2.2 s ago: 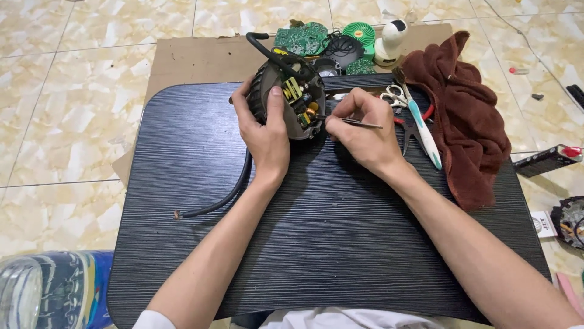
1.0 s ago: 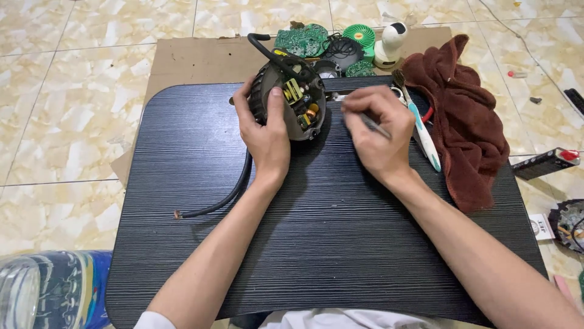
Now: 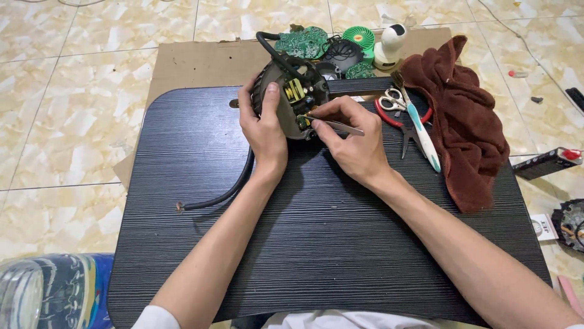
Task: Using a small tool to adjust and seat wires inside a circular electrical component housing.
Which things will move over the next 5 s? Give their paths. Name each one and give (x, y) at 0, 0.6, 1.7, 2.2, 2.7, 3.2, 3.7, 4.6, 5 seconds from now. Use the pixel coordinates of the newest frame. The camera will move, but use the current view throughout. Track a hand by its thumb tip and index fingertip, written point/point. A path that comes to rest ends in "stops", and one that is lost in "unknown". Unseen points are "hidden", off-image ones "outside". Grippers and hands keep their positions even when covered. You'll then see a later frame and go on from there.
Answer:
round black electrical housing with cables: (290, 98) (292, 97) (292, 98) (292, 98) (291, 99) (288, 95) (291, 100) (303, 94) (302, 96)
metal tweezers: (336, 125) (342, 115) (344, 108) (344, 106) (346, 108) (341, 113) (338, 124) (337, 134) (337, 132)
left hand: (275, 85)/(259, 74) (277, 86)/(260, 73) (278, 85)/(261, 73) (278, 86)/(260, 73) (276, 85)/(260, 75) (271, 74)/(258, 72) (287, 88)/(267, 68) (283, 74)/(285, 67) (285, 75)/(286, 71)
right hand: (316, 123)/(316, 114) (323, 113)/(325, 104) (322, 110)/(329, 100) (326, 107)/(333, 100) (324, 110)/(333, 105) (320, 118)/(332, 109) (314, 128)/(322, 122) stops

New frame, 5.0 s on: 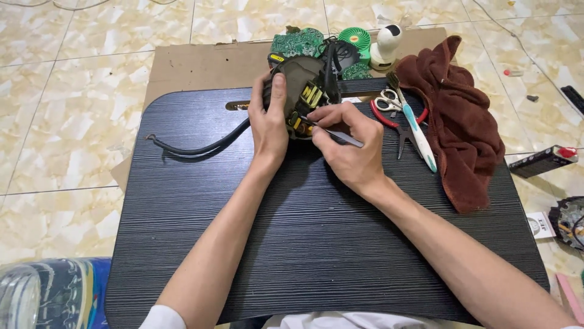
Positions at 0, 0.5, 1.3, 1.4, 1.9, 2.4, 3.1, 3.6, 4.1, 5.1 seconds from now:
metal tweezers: (334, 133) (337, 133) (334, 122) (335, 122) (338, 122) (339, 120) (353, 118) (338, 123) (341, 126) (359, 107)
left hand: (282, 77)/(284, 73) (282, 78)/(283, 73) (282, 78)/(283, 73) (283, 78)/(282, 72) (282, 79)/(281, 72) (282, 81)/(280, 73) (281, 81)/(280, 74) (277, 80)/(277, 73) (279, 80)/(275, 72) (255, 92)/(252, 77)
right hand: (315, 126)/(319, 127) (317, 129)/(324, 133) (317, 123)/(318, 118) (318, 123)/(319, 119) (319, 125)/(321, 116) (317, 122)/(318, 116) (331, 112)/(335, 112) (318, 125)/(321, 117) (319, 123)/(320, 123) (347, 99)/(339, 88)

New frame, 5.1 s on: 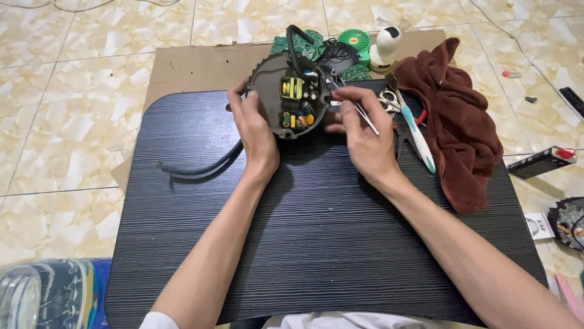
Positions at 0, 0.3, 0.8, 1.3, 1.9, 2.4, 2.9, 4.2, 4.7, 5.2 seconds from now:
metal tweezers: (359, 108) (369, 101) (341, 99) (334, 144) (338, 141) (338, 145) (338, 142) (328, 136) (320, 137) (342, 109)
left hand: (255, 93)/(252, 78) (276, 109)/(259, 89) (286, 84)/(279, 80) (296, 91)/(279, 75) (292, 100)/(275, 73) (293, 101)/(274, 72) (299, 107)/(277, 75) (285, 98)/(262, 81) stops
right hand: (347, 100)/(339, 88) (359, 93)/(349, 79) (337, 132)/(329, 72) (330, 144)/(326, 142) (331, 140)/(334, 144) (328, 144)/(330, 147) (325, 141)/(331, 143) (319, 142)/(322, 141) (313, 138)/(317, 140) (338, 102)/(336, 114)

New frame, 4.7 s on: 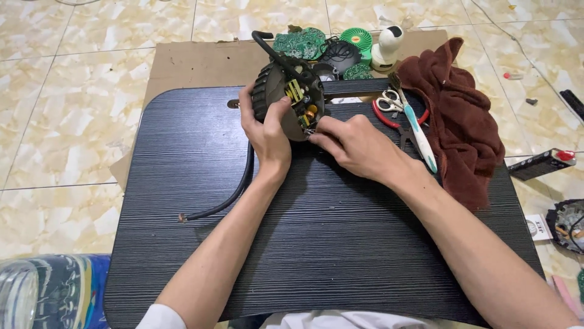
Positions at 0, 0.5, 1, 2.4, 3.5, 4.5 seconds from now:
metal tweezers: (323, 136) (345, 109) (339, 138) (325, 131) (335, 132) (338, 140)
left hand: (288, 100)/(265, 81) (284, 98)/(264, 79) (291, 98)/(265, 73) (286, 91)/(255, 79) (284, 88)/(252, 73) (290, 102)/(282, 96)
right hand: (316, 137)/(320, 139) (341, 101)/(340, 114) (327, 137)/(326, 139) (318, 131)/(317, 122) (326, 122)/(326, 129) (324, 138)/(328, 139)

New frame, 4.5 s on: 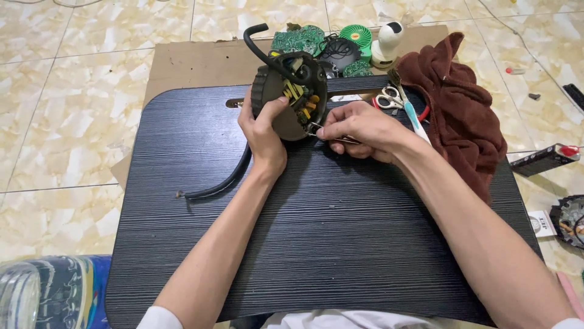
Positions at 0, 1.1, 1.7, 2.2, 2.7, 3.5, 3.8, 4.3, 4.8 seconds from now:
metal tweezers: (336, 137) (325, 127) (322, 126) (320, 131) (339, 105) (337, 136) stops
left hand: (287, 99)/(278, 94) (290, 93)/(278, 91) (286, 87)/(274, 89) (284, 88)/(272, 92) (281, 87)/(270, 86) (283, 91)/(270, 91) (286, 92)/(271, 92) (296, 101)/(279, 94) (294, 102)/(277, 101)
right hand: (322, 135)/(326, 136) (314, 130)/(319, 132) (316, 127)/(317, 129) (319, 132)/(317, 124) (337, 99)/(336, 93) (320, 130)/(319, 132) (320, 130)/(321, 131) (321, 133)/(324, 134) (314, 132)/(321, 126)

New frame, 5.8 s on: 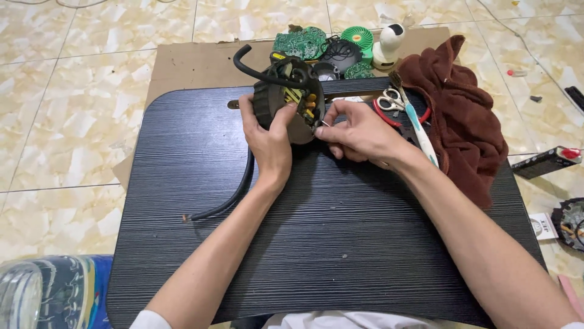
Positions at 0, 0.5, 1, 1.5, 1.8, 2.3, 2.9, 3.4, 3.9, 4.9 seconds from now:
metal tweezers: (335, 133) (329, 135) (330, 133) (333, 133) (349, 144) (347, 148) (351, 148) (363, 114) (357, 121) (332, 146)
left hand: (297, 102)/(274, 103) (294, 102)/(272, 103) (294, 101)/(273, 102) (293, 102)/(274, 103) (293, 102)/(273, 101) (293, 102)/(273, 103) (294, 103)/(272, 103) (273, 106)/(266, 100) (280, 94)/(263, 96) (289, 100)/(265, 102)
right hand: (320, 131)/(327, 129) (322, 139)/(316, 121) (325, 137)/(312, 127) (325, 140)/(312, 124) (330, 134)/(328, 128) (319, 134)/(328, 120) (329, 118)/(339, 108) (362, 70)/(356, 76) (351, 90)/(335, 88) (316, 132)/(319, 137)

